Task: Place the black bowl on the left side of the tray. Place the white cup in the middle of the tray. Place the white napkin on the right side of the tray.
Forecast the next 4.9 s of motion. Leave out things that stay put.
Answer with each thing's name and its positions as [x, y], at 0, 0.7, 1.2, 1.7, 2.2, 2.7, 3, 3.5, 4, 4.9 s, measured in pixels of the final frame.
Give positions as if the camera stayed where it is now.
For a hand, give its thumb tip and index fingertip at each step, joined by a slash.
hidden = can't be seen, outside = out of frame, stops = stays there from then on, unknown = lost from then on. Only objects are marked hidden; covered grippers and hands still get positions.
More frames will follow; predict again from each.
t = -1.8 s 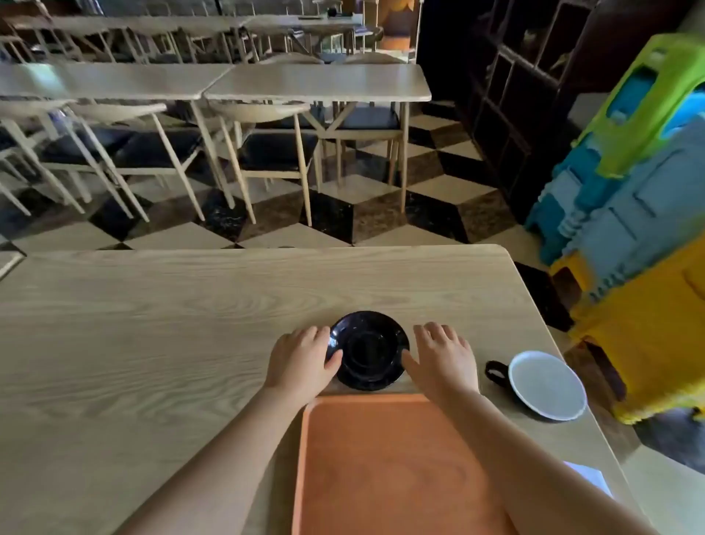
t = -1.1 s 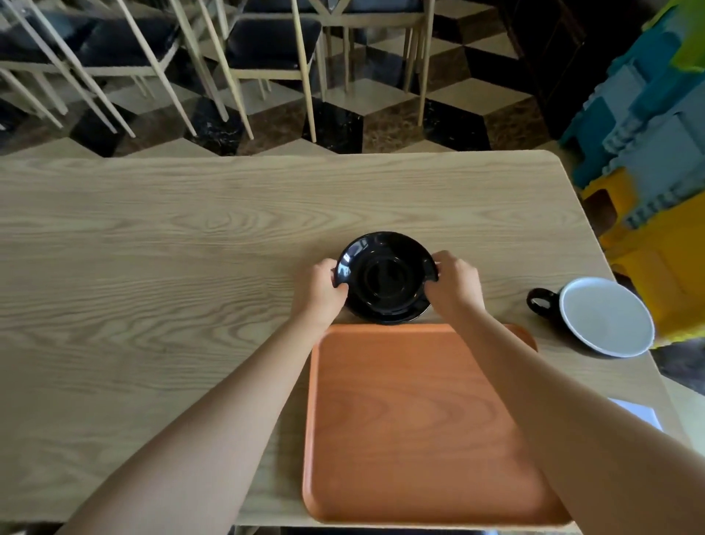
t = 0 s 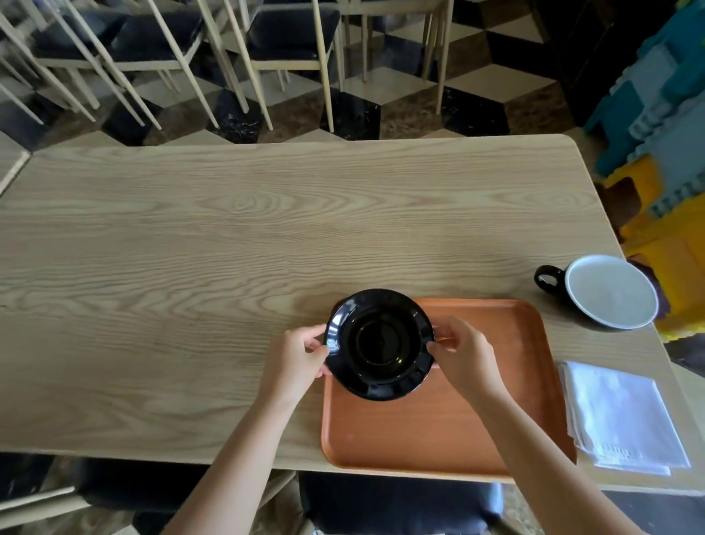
black cup with white interior: [609, 292] [609, 292] [608, 293] [593, 282] [502, 316] [511, 317] stops
folded white napkin: [622, 417] [622, 417] [622, 417] [622, 417] [622, 417] [622, 417] [622, 417] [622, 417] [629, 423] [530, 413]
left hand: [321, 347]/[325, 322] [522, 316]/[509, 271] [579, 317]/[578, 258] [562, 319]/[547, 255] [482, 350]/[469, 289] [491, 348]/[478, 293] [491, 350]/[477, 292] [612, 447]/[619, 404] [619, 464]/[614, 421] [483, 420]/[486, 397]
right hand: [433, 348]/[420, 325] [603, 334]/[630, 290] [613, 332]/[649, 280] [604, 323]/[642, 256] [523, 354]/[528, 288] [531, 357]/[536, 292] [530, 358]/[536, 290] [635, 418]/[653, 371] [659, 417]/[655, 429] [557, 431]/[545, 395]

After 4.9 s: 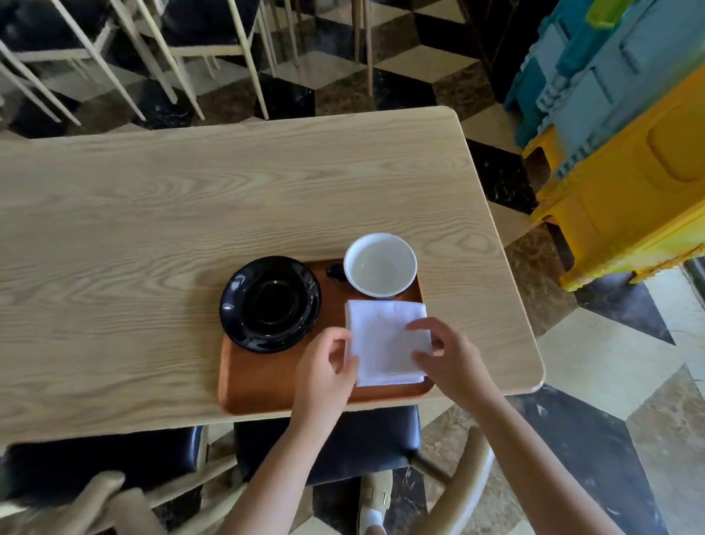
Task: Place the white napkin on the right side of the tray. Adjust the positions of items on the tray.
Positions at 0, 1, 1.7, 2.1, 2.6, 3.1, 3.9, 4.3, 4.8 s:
black saucer-shaped bowl: [270, 303] [270, 303] [273, 304] [278, 324] [276, 328] [268, 326] stops
black cup with white interior: [380, 265] [380, 265] [380, 265] [380, 265] [380, 265] [380, 265] [372, 277] stops
left hand: [354, 355]/[354, 334] [367, 395]/[371, 356] [253, 353]/[253, 331] [257, 376]/[259, 354] [256, 382]/[258, 356] [339, 258]/[327, 239] [338, 277]/[338, 264] [327, 274]/[319, 254] [390, 381]/[378, 351]
right hand: [417, 356]/[405, 327] [407, 373]/[406, 347] [306, 341]/[304, 323] [309, 361]/[307, 342] [305, 368]/[303, 346] [395, 260]/[404, 237] [409, 274]/[395, 253] [403, 285]/[397, 261] [407, 366]/[412, 343]

